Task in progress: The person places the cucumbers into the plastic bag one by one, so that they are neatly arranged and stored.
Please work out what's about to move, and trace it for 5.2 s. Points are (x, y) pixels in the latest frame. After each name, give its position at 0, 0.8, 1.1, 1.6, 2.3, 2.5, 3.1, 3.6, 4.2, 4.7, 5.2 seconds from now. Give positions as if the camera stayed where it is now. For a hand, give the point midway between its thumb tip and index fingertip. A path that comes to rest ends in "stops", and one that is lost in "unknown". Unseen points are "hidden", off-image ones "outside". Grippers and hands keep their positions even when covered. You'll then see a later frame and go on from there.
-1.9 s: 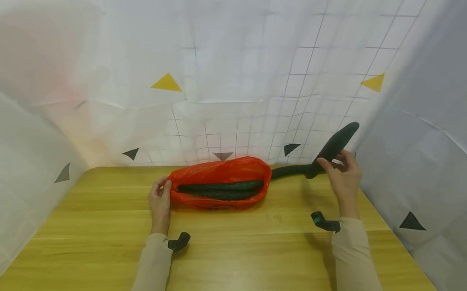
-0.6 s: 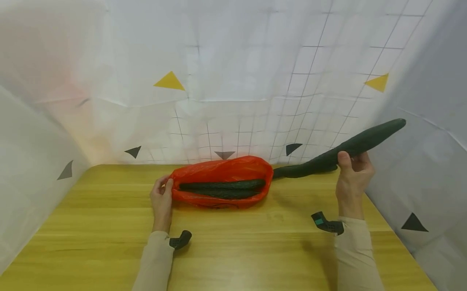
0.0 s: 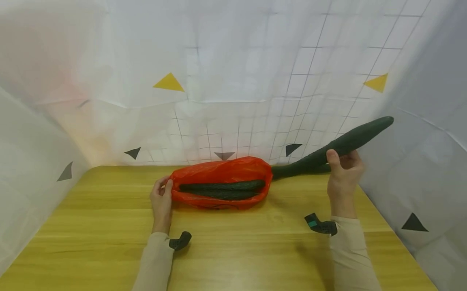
dark green cucumber: (336, 149) (302, 152) (289, 152) (275, 150) (262, 155) (259, 155) (248, 160) (243, 167) (234, 174) (226, 180) (219, 182)
right hand: (336, 148) (301, 152) (289, 153) (275, 155) (264, 158) (261, 158) (250, 163) (244, 169) (234, 176) (229, 180) (224, 182)

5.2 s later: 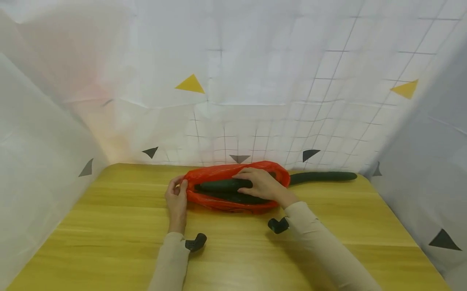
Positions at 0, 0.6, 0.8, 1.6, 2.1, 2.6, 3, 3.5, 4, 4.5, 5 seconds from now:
dark green cucumber: (235, 185) (234, 183) (237, 181) (234, 183) (236, 178) (236, 177) stops
right hand: (240, 185) (238, 183) (237, 182) (236, 182) (235, 180) (234, 178) (233, 178) (234, 177) stops

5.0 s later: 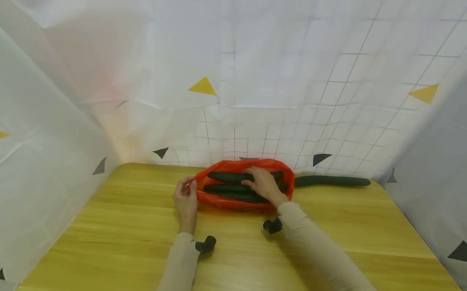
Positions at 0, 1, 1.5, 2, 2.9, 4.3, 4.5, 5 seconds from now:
right hand: (246, 178) (246, 179) (246, 179) (247, 179) (264, 179) (316, 173) (323, 176) (332, 180)

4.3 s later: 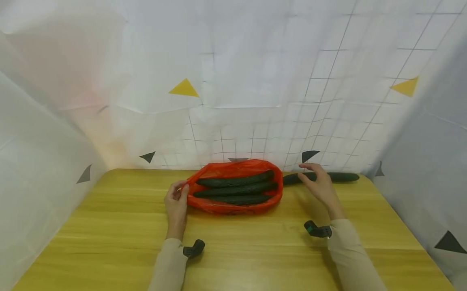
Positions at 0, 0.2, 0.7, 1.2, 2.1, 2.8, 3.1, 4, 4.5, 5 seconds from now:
dark green cucumber: (320, 177) (320, 177) (320, 177) (321, 178) (323, 180) (333, 182) (335, 179) (323, 157) (328, 153) (338, 146)
right hand: (304, 170) (312, 173) (321, 177) (322, 177) (322, 180) (332, 182) (336, 179) (334, 165) (333, 159) (337, 152)

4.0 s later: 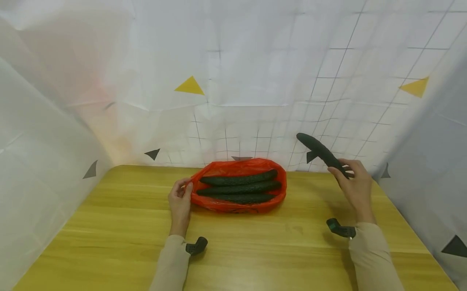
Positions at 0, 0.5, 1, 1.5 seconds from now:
dark green cucumber: (328, 158) (333, 153) (343, 147) hidden
right hand: (339, 166) (338, 160) (343, 152) unknown

